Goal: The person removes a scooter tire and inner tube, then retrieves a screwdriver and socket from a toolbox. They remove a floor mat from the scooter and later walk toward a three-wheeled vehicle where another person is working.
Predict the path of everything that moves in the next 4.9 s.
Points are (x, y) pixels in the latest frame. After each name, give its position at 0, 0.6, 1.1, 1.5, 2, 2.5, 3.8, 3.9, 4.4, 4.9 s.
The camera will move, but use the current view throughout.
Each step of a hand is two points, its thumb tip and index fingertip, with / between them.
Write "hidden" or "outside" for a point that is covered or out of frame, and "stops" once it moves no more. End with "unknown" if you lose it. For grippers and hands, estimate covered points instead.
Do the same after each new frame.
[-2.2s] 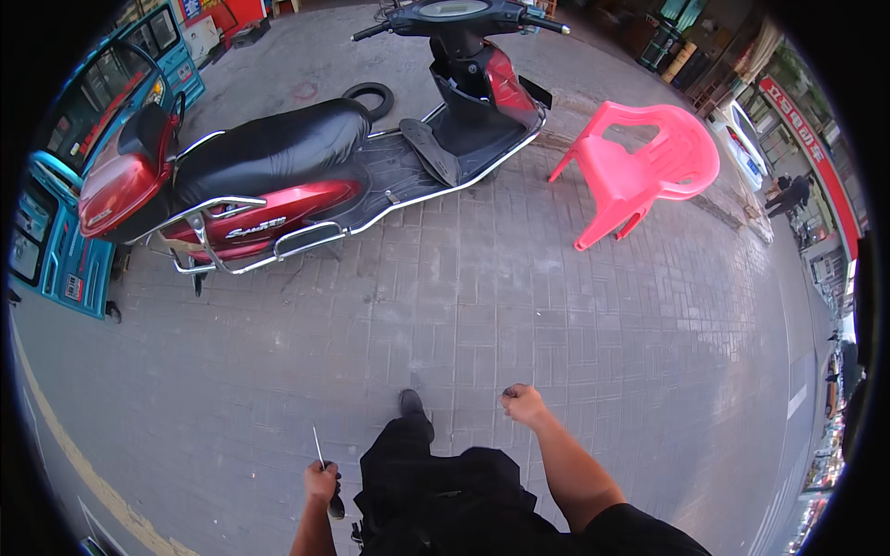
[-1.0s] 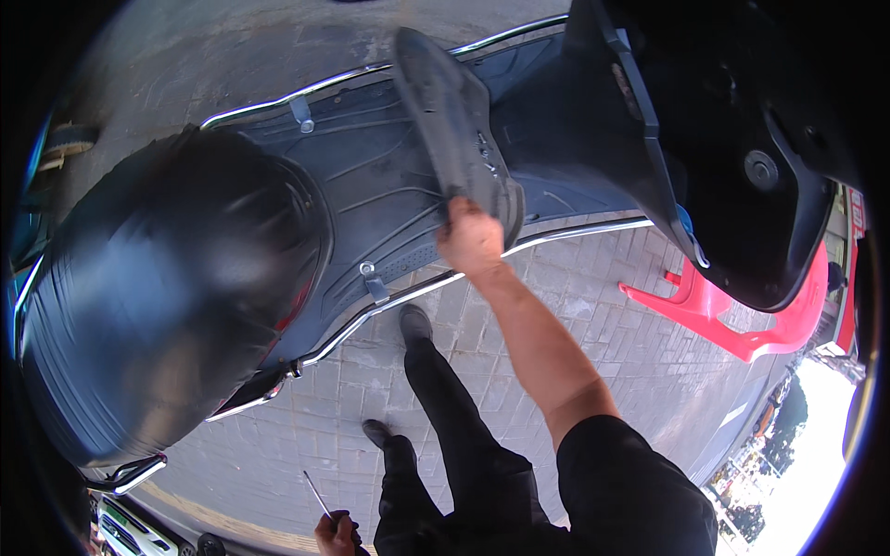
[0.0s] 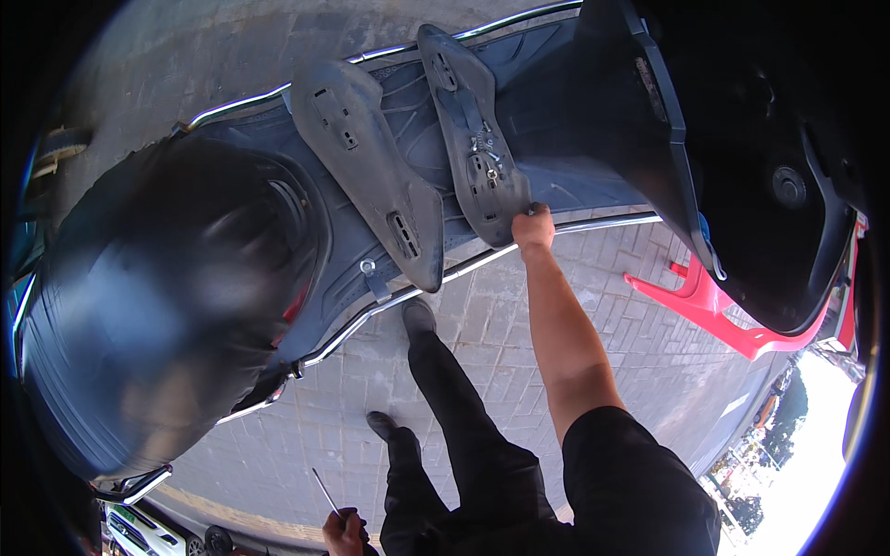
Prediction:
black and orange handled screwdriver: (342, 517) (337, 514) (339, 515) (342, 515) (347, 515) (349, 514) (345, 526) (341, 525) (353, 524) (370, 487)
gray plastic panel holding bolts: (473, 136) (470, 137) (469, 136) (469, 136) (469, 135) (470, 137) (485, 274) (479, 322) (365, 430) (308, 353)
left hand: (352, 515)/(353, 513) (349, 514)/(350, 511) (349, 513)/(350, 510) (352, 513)/(355, 510) (358, 511)/(359, 509) (360, 511)/(361, 508) (356, 521)/(359, 519) (353, 523)/(355, 521) (359, 520)/(362, 518) (375, 484)/(377, 480)
right hand: (522, 215)/(531, 207) (518, 212)/(515, 208) (514, 200)/(519, 191) (481, 184)/(488, 175) (485, 188)/(491, 180) (502, 195)/(507, 189) (535, 351)/(537, 350) (543, 386)/(544, 383) (434, 404)/(432, 397) (347, 324)/(345, 318)

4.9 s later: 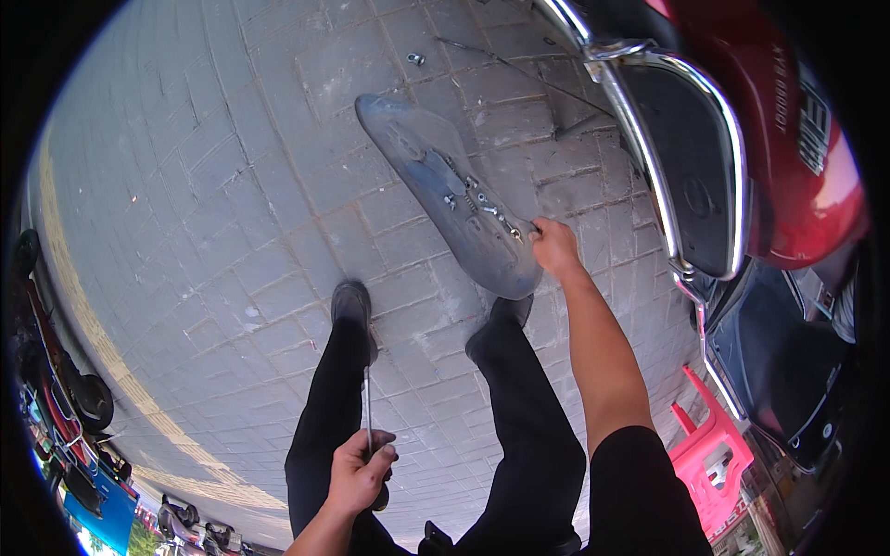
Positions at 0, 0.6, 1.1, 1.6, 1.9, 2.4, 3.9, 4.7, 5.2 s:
black and orange handled screwdriver: (370, 442) (366, 436) (348, 463) (515, 499) outside outside (174, 517) (149, 522) (117, 521)
gray plastic panel holding bolts: (452, 195) (455, 152) (462, 155) (462, 155) (462, 155) (462, 155) hidden hidden hidden
left hand: (391, 447)/(393, 441) (386, 441)/(389, 434) (365, 465)/(379, 459) (375, 550)/(387, 534) outside outside (168, 513)/(170, 510) (145, 519)/(146, 516) (113, 516)/(113, 514)
right hand: (531, 233)/(531, 226) (545, 191)/(549, 188) (382, 511)/(377, 481) (517, 546)/(522, 531) outside (490, 512)/(508, 488) (79, 401)/(81, 391) (72, 487)/(71, 484) (66, 479)/(65, 475)

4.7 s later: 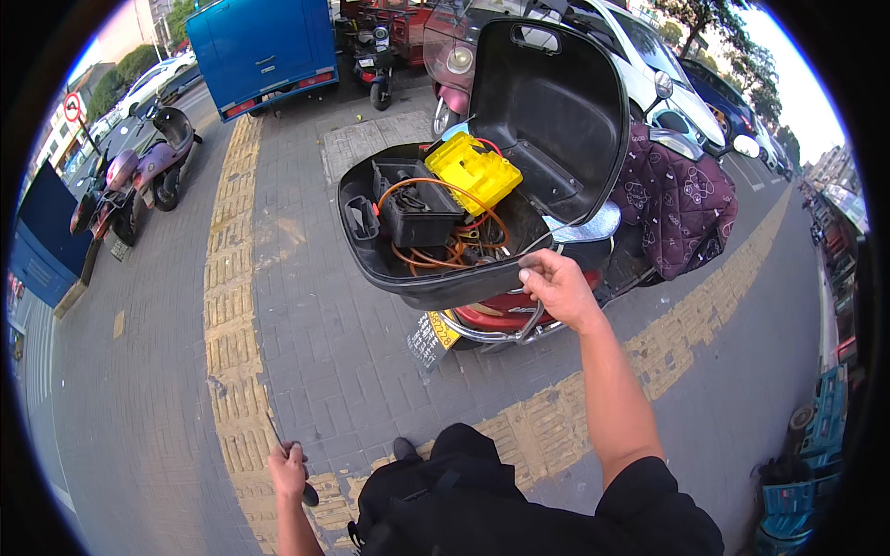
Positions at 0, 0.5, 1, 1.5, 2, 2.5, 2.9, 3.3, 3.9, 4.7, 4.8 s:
black and orange handled screwdriver: (291, 460) (253, 239) (355, 149) (445, 137) (468, 140) (468, 137) (465, 137) (464, 137) (462, 135) (463, 119) (462, 119)
black toolbox with yellow lid: (431, 195) (431, 195) (431, 195) (426, 204) (426, 215) (419, 214) (420, 208) (421, 206) (420, 201) (421, 188) (420, 188)
black-handled scissors: hidden hidden (411, 215) (411, 215) (430, 200) (429, 192) stops
orange tubing: (452, 236) (452, 236) (403, 200) (438, 144) stops
left hand: (296, 445)/(299, 446) (271, 233)/(274, 232) (367, 152)/(368, 152) (446, 144)/(455, 133) (467, 148)/(479, 144) (469, 145)/(471, 146) (469, 141)/(473, 141) (466, 141)/(471, 142) (465, 140)/(470, 140) (467, 129)/(473, 128) (467, 129)/(473, 128)
right hand: (521, 274)/(520, 267) (495, 189)/(498, 196) (413, 221)/(416, 223) (409, 233)/(424, 219) (453, 212)/(462, 212) (418, 222)/(425, 219) (406, 232)/(411, 233) (426, 227)/(434, 224) (397, 231)/(396, 235) (399, 246)/(401, 248) (402, 244)/(405, 246)

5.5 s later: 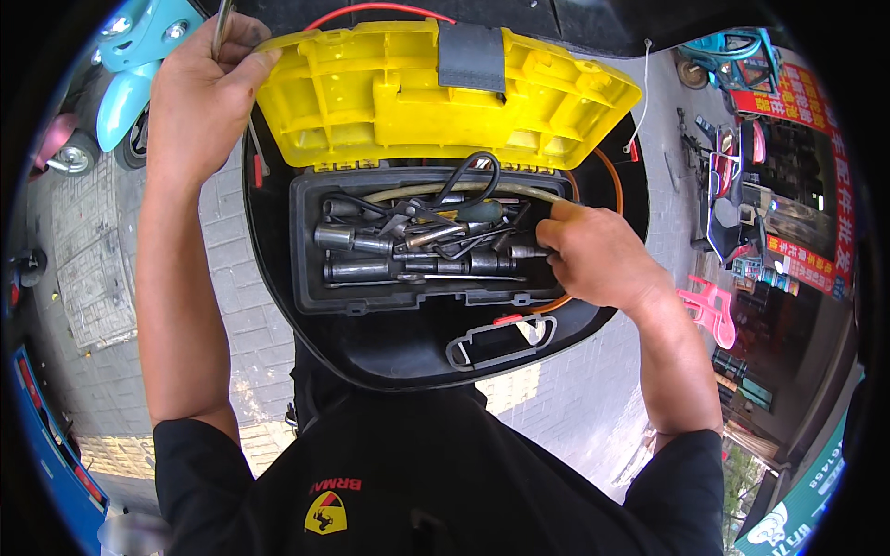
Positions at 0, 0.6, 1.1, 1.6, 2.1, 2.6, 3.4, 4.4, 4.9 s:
black-handled scissors: (431, 203) (431, 203) (431, 203) (392, 213) hidden hidden hidden hidden hidden
beige hose with gray connector: (480, 188) (480, 188) (480, 188) (522, 191) (431, 210) (434, 225) (395, 209) (454, 235) (537, 4)
green and yellow screwdriver: (470, 213) (470, 213) (470, 213) (454, 226) (441, 237) (439, 255) hidden (462, 262) (475, 24)
left hand: (265, 51)/(261, 39) (262, 53)/(260, 39) (263, 52)/(263, 39) (269, 51)/(267, 38) (269, 52)/(267, 41) (269, 53)/(266, 38) (272, 52)/(269, 38) (271, 59)/(275, 46) (280, 56)/(281, 51)
right hand: (559, 258)/(546, 247) (559, 245)/(546, 234) (433, 270)/(401, 263) (465, 219)/(447, 199) (481, 253)/(468, 237) (460, 324)/(452, 269) (410, 255)/(388, 231) (510, 296)/(486, 256) (564, 222)/(569, 195)

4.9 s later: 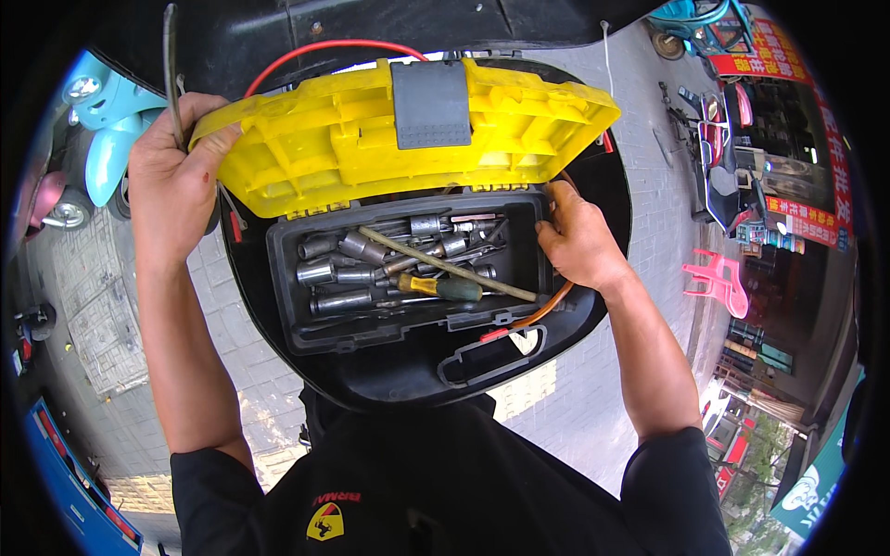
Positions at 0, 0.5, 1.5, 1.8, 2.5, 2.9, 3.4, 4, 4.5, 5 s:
black and orange handled screwdriver: (181, 139) (173, 122) (160, 89) (141, 59) outside hidden (211, 94) (149, 159) (133, 234) (137, 254)
black toolbox with yellow lid: (412, 250) (386, 24) (397, 41) (397, 28) (387, 7) (392, 20) (413, 185) (400, 187) stops
black-handled scissors: hidden hidden hidden (348, 30) (348, 30) (348, 30) (348, 30) (348, 30) (410, 184) (600, 179)
teal device with red wires: hidden (371, 178) (390, 309) (384, 302) stops
right hand: (542, 226)/(546, 198) (552, 3)/(549, 3) (389, 272)/(385, 226) (404, 147)/(401, 138) (396, 141)/(391, 135) (457, 87)/(457, 62) (478, 251)/(476, 239) (460, 195)/(448, 177) (511, 199)/(501, 182) (659, 232)/(663, 221)

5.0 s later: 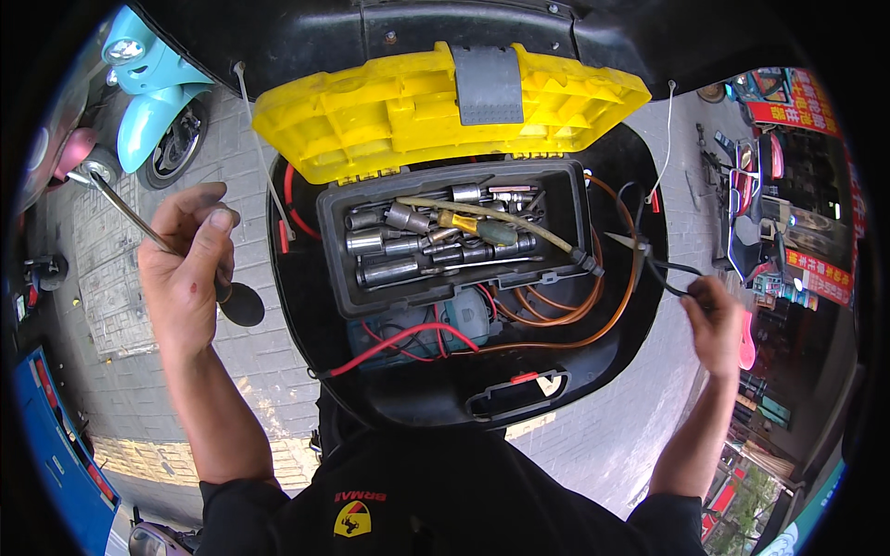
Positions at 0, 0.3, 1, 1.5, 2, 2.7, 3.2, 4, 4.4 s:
black and orange handled screwdriver: (178, 254) (191, 255) (208, 285) (313, 272) (204, 275) (232, 287) (231, 316) (346, 365) (377, 392)
shiny silver socket: hidden hidden (409, 247) (402, 219) (256, 265) (226, 290) (237, 310) (373, 374) (399, 399)
dark long socket: (480, 254) (480, 254) (480, 254) (480, 254) (480, 254) (480, 254) (420, 259) (492, 482) (517, 477)
left hand: (223, 210)/(220, 192) (243, 213)/(241, 195) (260, 253)/(256, 232) (360, 263)/(354, 231) (177, 228)/(230, 226) (189, 225)/(226, 239) (200, 267)/(243, 253) (429, 367)/(411, 340) (443, 400)/(427, 370)
right hand: (687, 296)/(692, 288) (518, 267)/(507, 254) (436, 249)/(429, 241) (442, 236)/(432, 220) (471, 257)/(451, 252) (484, 260)/(452, 255) (483, 252)/(468, 252) (447, 348)/(450, 344) (467, 372)/(468, 361)

